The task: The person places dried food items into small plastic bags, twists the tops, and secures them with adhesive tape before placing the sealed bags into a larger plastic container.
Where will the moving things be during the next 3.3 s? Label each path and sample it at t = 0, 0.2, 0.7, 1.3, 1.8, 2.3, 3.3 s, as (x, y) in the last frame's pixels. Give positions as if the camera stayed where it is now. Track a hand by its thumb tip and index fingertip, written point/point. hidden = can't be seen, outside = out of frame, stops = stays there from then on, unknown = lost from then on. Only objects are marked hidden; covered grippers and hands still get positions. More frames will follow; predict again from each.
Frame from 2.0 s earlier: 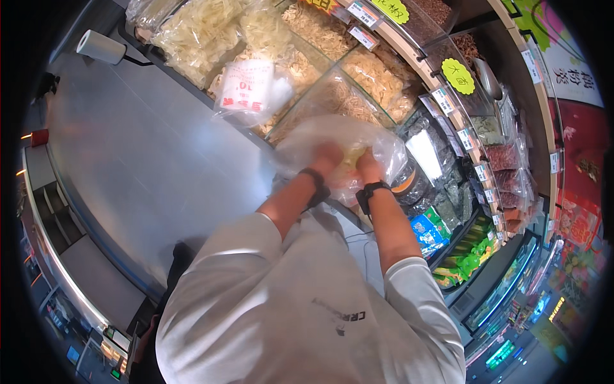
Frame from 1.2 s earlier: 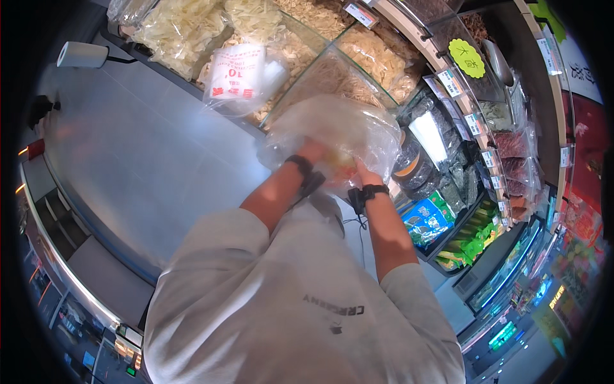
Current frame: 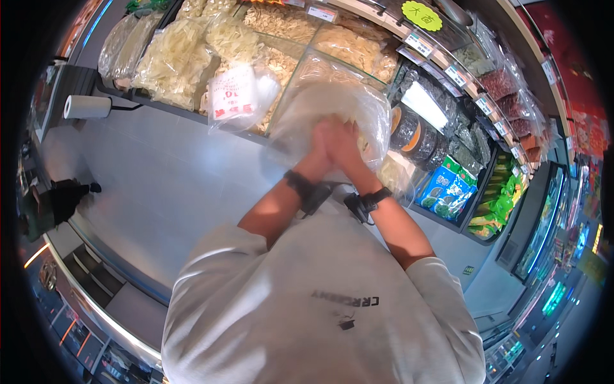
handful of pale dried strips: (338, 123) (341, 124) (339, 121) (328, 119) (336, 131) (345, 135) (389, 149)
left hand: (356, 132)/(355, 130) (336, 130)/(352, 131) (334, 127)/(352, 120) (324, 129)/(333, 115) (336, 136)/(353, 130) (342, 143)/(342, 132) (361, 174)/(355, 157)
right hand: (325, 133)/(327, 118) (326, 139)/(328, 123) (320, 147)/(328, 122) (331, 138)/(331, 126) (336, 138)/(338, 121) (349, 154)/(348, 134) (389, 203)/(403, 165)

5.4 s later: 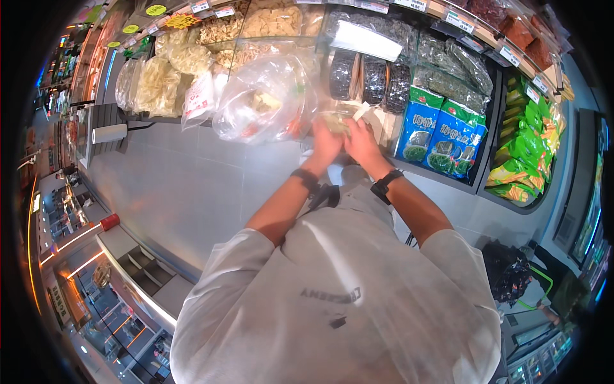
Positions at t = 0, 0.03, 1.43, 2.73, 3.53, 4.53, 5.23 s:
small clear plastic bag: (337, 121) (337, 121) (345, 123) (367, 120) stops
handful of pale dried strips: (340, 122) (340, 121) (348, 117) (369, 122) stops
left hand: (343, 131)/(330, 116) (343, 130)/(330, 116) (326, 144)/(326, 134) (278, 128)/(277, 124) (288, 123)/(291, 118) (251, 86)/(267, 84) (257, 117)/(270, 111)
right hand: (347, 135)/(347, 119) (347, 135)/(347, 119) (372, 128)/(366, 126) (275, 122)/(273, 118) (282, 119)/(294, 119) (254, 89)/(252, 97) (253, 114)/(253, 116)

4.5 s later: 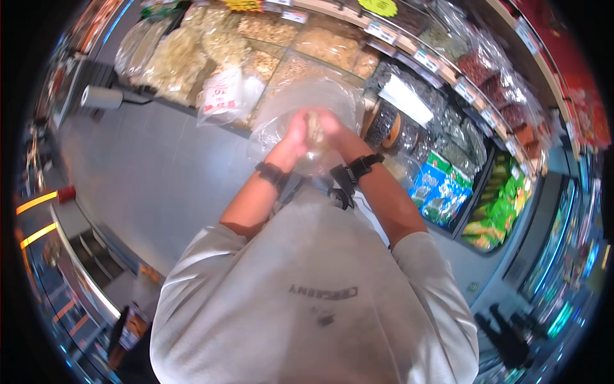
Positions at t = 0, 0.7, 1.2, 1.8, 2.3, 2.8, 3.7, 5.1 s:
handful of pale dried strips: (315, 130) (304, 131) (293, 144) (394, 137) (420, 158) (401, 154) (387, 162) (391, 169)
left hand: (310, 111)/(325, 115) (307, 145)/(319, 142) (292, 165)/(304, 156) (399, 171)/(405, 163) (427, 176)/(428, 171) (412, 163)/(408, 161) (391, 191)/(394, 179) (377, 191)/(382, 184)
right hand: (311, 115)/(302, 121) (313, 144)/(305, 143) (297, 165)/(297, 151) (409, 170)/(407, 154) (434, 174)/(426, 170) (411, 160)/(403, 161) (396, 172)/(398, 166) (413, 178)/(412, 171)

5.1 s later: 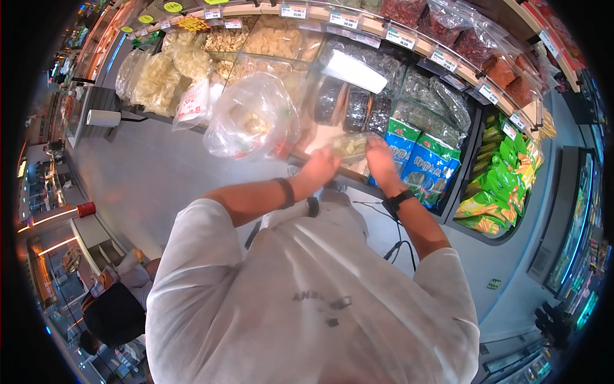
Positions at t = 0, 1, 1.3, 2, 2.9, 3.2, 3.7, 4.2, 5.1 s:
left hand: (325, 168)/(330, 160) (315, 169)/(318, 164) (325, 172)/(327, 168) (248, 127)/(250, 124) (277, 133)/(275, 128) (268, 137)/(267, 128) (269, 133)/(269, 127) (267, 129)/(267, 123) (267, 89)/(272, 91)
right hand: (371, 151)/(369, 145) (341, 155)/(341, 152) (336, 152)/(337, 153) (293, 178)/(283, 147) (160, 137)/(162, 116) (271, 143)/(276, 138) (253, 135)/(262, 129) (265, 145)/(271, 138) (268, 80)/(269, 85)

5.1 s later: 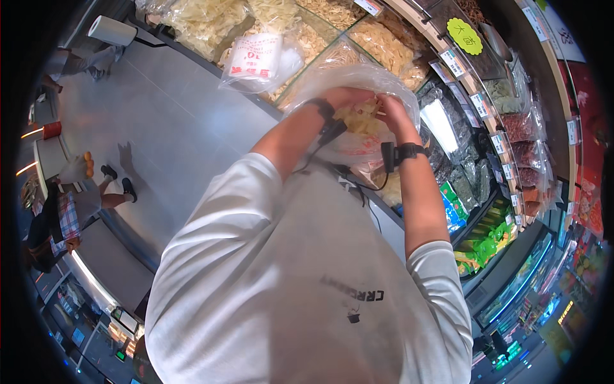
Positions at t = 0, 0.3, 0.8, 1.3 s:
left hand: (368, 100)/(365, 101) (362, 114)/(362, 115) (358, 130)/(356, 122) (337, 108)/(346, 112)
right hand: (377, 94)/(372, 97) (367, 112)/(364, 113) (356, 127)/(345, 129) (328, 116)/(333, 110)

